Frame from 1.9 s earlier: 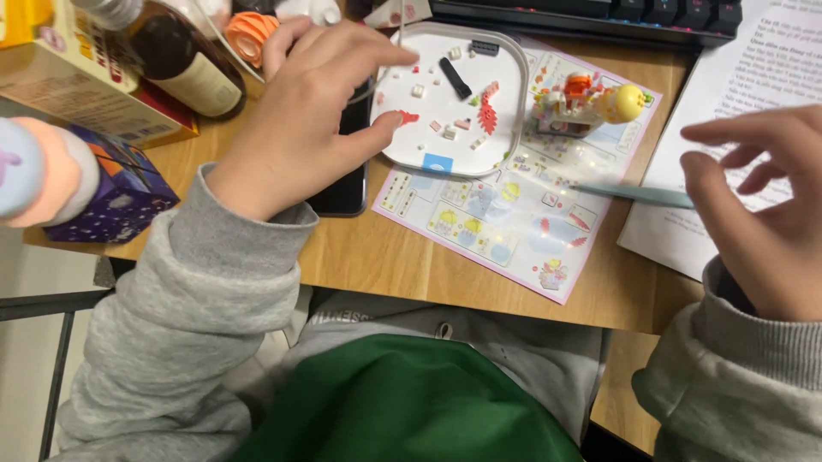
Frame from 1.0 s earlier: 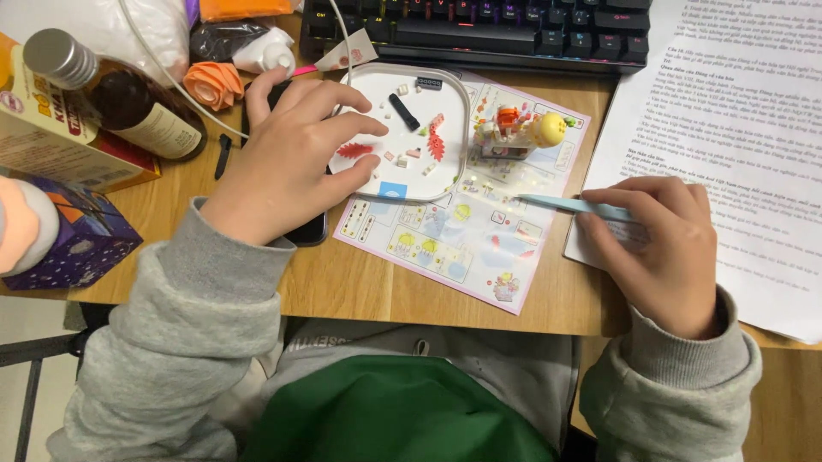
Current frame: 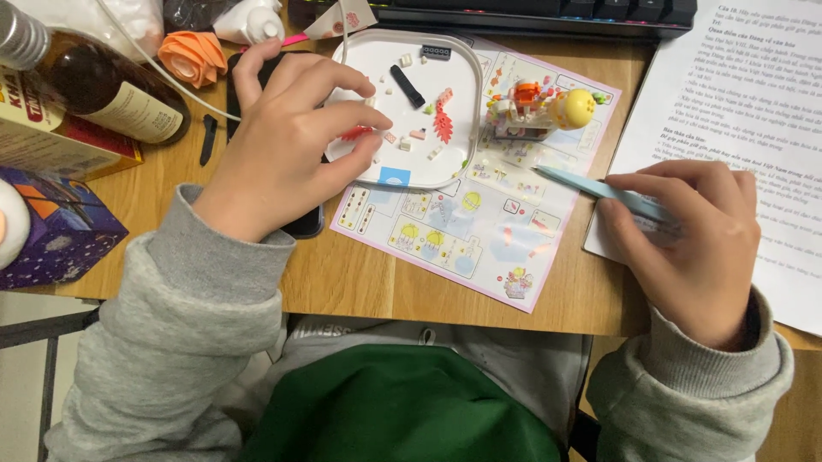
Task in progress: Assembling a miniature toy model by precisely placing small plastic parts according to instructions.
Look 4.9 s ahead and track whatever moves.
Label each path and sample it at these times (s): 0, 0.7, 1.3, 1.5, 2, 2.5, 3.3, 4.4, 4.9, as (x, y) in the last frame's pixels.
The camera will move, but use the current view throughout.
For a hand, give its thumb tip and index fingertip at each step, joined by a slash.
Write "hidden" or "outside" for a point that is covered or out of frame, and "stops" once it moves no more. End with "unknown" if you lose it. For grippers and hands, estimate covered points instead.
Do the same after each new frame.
left hand: (376, 133)/(379, 133) (405, 159)/(404, 160) (441, 256)/(435, 254) (435, 255)/(417, 252) (422, 241)/(401, 241) (434, 228)/(424, 233) (382, 211)/(413, 221) (422, 273)/(471, 252) (336, 139)/(332, 143)
right hand: (608, 199)/(615, 181) (640, 185)/(643, 184) (540, 246)/(540, 238) (561, 230)/(558, 229) (612, 227)/(572, 229) (673, 210)/(594, 206) (657, 220)/(585, 220) (644, 312)/(607, 286) (589, 240)/(568, 235)

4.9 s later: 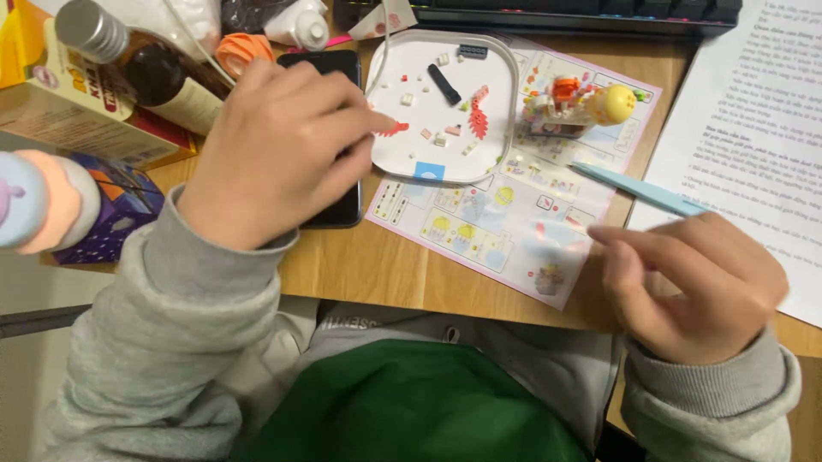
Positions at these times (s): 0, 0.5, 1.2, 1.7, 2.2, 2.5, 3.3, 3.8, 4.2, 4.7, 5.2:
red leaf-shaped toy piece: (393, 128) (392, 128) (405, 136) (406, 132) (403, 136) (422, 131) (458, 135) (455, 152) (380, 86) (324, 64) (327, 74)
red leaf-shaped toy piece: (478, 122) (474, 118) (460, 128) (508, 142) (644, 149) (609, 168) (608, 169) (569, 200) (516, 205) hidden hidden
left hand: (375, 133)/(371, 136) (377, 122)/(364, 121) (392, 133)/(374, 134) (389, 126)/(378, 130) (382, 125)/(380, 140) (415, 135)/(397, 139) (436, 142)/(441, 137) (446, 148)/(443, 142) (359, 88)/(359, 86) (297, 65)/(318, 53) (295, 64)/(312, 42)
right hand: (624, 235)/(602, 230) (485, 133)/(506, 142) (477, 136)/(488, 128) (520, 149)/(531, 154) (651, 160)/(684, 172) (630, 174)/(639, 176) (623, 177)/(642, 154) (605, 206)/(595, 202) (535, 205)/(525, 195) (447, 84)/(444, 85) (422, 90)/(420, 80)

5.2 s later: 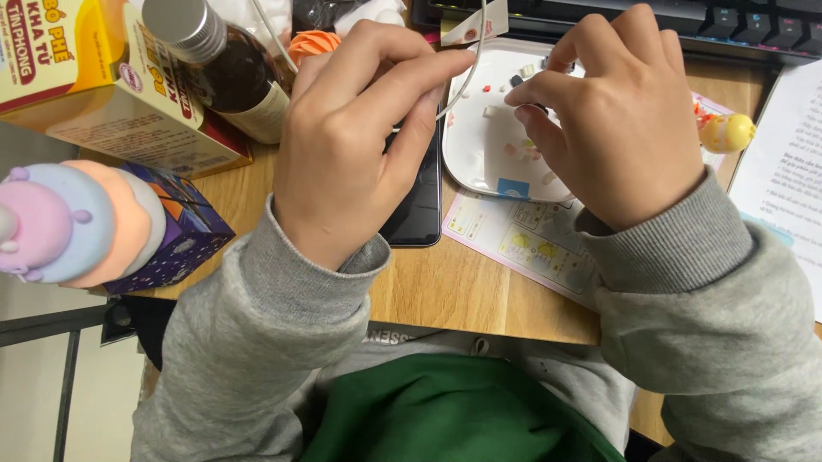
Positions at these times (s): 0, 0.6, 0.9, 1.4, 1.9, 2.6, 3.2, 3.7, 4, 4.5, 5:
red leaf-shaped toy piece: (470, 89) (464, 100) (471, 108) (485, 113) (477, 133) hidden hidden (523, 139) (579, 153) (566, 174) (585, 173)
tiny white round toy piece: hidden hidden hidden (611, 132) (724, 223) (759, 233) (790, 241) (776, 249) (683, 240) (637, 212) (589, 184)
left hand: (435, 77)/(466, 53) (460, 99)/(486, 76) (483, 112)/(484, 60) (480, 110)/(505, 94) (481, 134)/(511, 124) (485, 132)/(518, 126) (486, 134)/(516, 131) (525, 143)/(527, 116) (575, 166)/(584, 121) (557, 183)/(564, 143) (573, 186)/(588, 148)
right hand: (514, 103)/(518, 92) (511, 166)/(516, 162) (501, 164)/(518, 165) (616, 119)/(628, 128) (738, 223)/(730, 223) (778, 237)/(758, 240) (796, 242)/(798, 243) (769, 246)/(792, 255) (678, 234)/(704, 228) (542, 249)/(560, 236) (587, 194)/(602, 189)

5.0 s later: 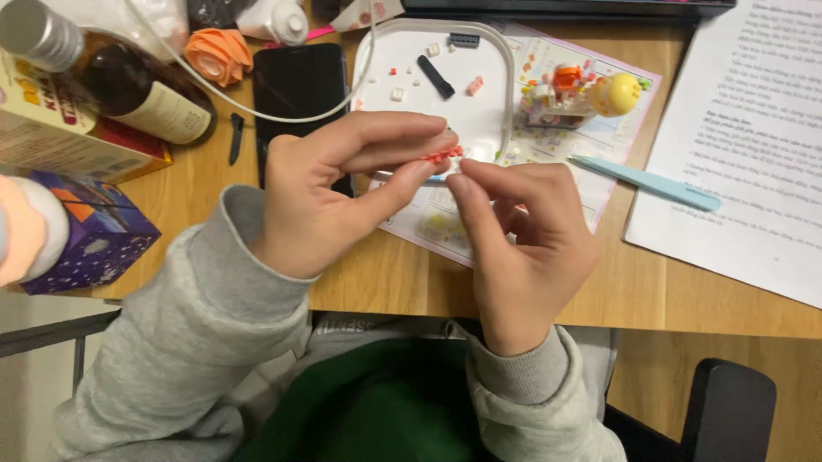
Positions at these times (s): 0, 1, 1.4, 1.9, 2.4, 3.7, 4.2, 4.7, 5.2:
red leaf-shaped toy piece: (441, 154) (406, 106) (459, 147) (447, 172) (460, 185) (351, 183) (351, 183) (354, 185) (357, 187)
tiny white round toy piece: (455, 164) hidden hidden (468, 167) (471, 185) hidden hidden hidden (382, 193)
left hand: (433, 168)/(437, 129) (465, 167)/(463, 133) (443, 154)/(439, 105) (430, 185)/(422, 153) (429, 195)/(421, 181) (345, 185)/(323, 162) (343, 182)/(320, 161) (360, 198)/(364, 182) (366, 209)/(373, 189)
right hand: (459, 175)/(469, 168) (498, 205)/(507, 194) (479, 155)/(489, 143) (471, 176)/(479, 162) (470, 190)/(479, 176) (371, 185)/(374, 176) (388, 187)/(383, 176) (388, 191)/(389, 188) (389, 194)/(388, 193)

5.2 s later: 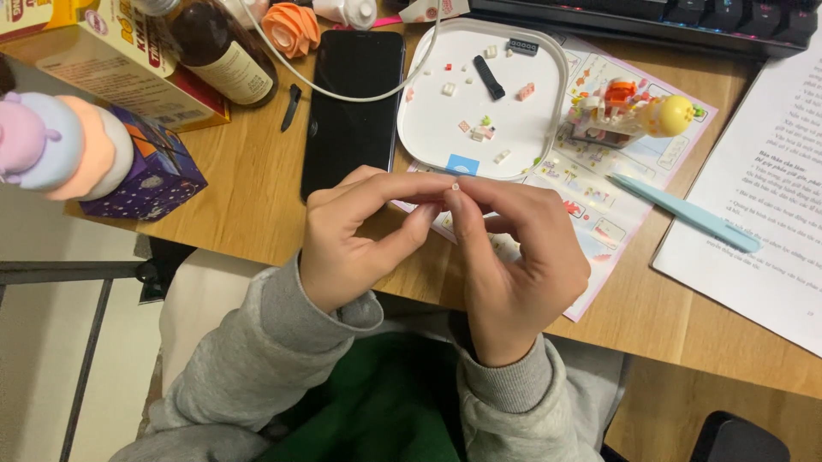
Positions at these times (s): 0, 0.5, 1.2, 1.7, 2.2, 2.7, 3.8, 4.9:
red leaf-shaped toy piece: (426, 178) (438, 181) (428, 172) (432, 172) (436, 171) (460, 177) (452, 186) (454, 204)
tiny white round toy piece: (455, 187) (450, 186) (470, 183) (479, 185) (482, 180) (467, 182) hidden (457, 209)
left hand: (432, 201)/(443, 183) (419, 193)/(413, 160) (409, 177)/(420, 155) (436, 186)/(458, 171) (442, 181)/(433, 133) (441, 173)/(447, 157) (448, 185)/(433, 174) (437, 202)/(428, 194)
right hand: (461, 190)/(461, 189) (458, 191)/(456, 185) (478, 187)/(475, 184) (488, 191)/(486, 181) (490, 186)/(485, 177) (472, 182)/(467, 180) (472, 195)/(463, 191) (463, 208)/(463, 209)

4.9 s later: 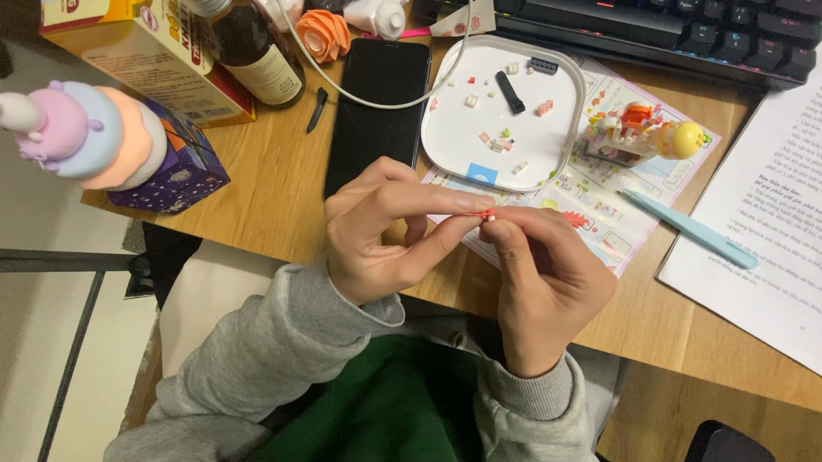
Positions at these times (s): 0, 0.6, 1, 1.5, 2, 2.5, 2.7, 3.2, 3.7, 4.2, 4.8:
red leaf-shaped toy piece: (484, 213) (471, 219) (456, 210) stops
red leaf-shaped toy piece: (574, 219) (574, 219) (574, 219) (551, 216) (455, 186) (391, 125) (409, 71) hidden hidden hidden (401, 47)
left hand: (473, 211)/(470, 203) (457, 221)/(457, 226) (461, 216)/(474, 202) (477, 229)/(486, 217) (458, 205)/(456, 184) (395, 131)/(409, 123) (402, 82)/(407, 78) (513, 78)/(494, 87) (539, 140)/(536, 131) (448, 94)/(456, 103) (396, 45)/(419, 52)
right hand: (495, 217)/(493, 219) (481, 220)/(480, 224) (589, 247)/(595, 229) (573, 234)/(570, 234) (469, 208)/(463, 201) (537, 208)/(533, 186) (627, 194)/(621, 184) (759, 102)/(750, 95) (769, 118)/(763, 113) (797, 123)/(774, 126) (796, 173)/(769, 175)

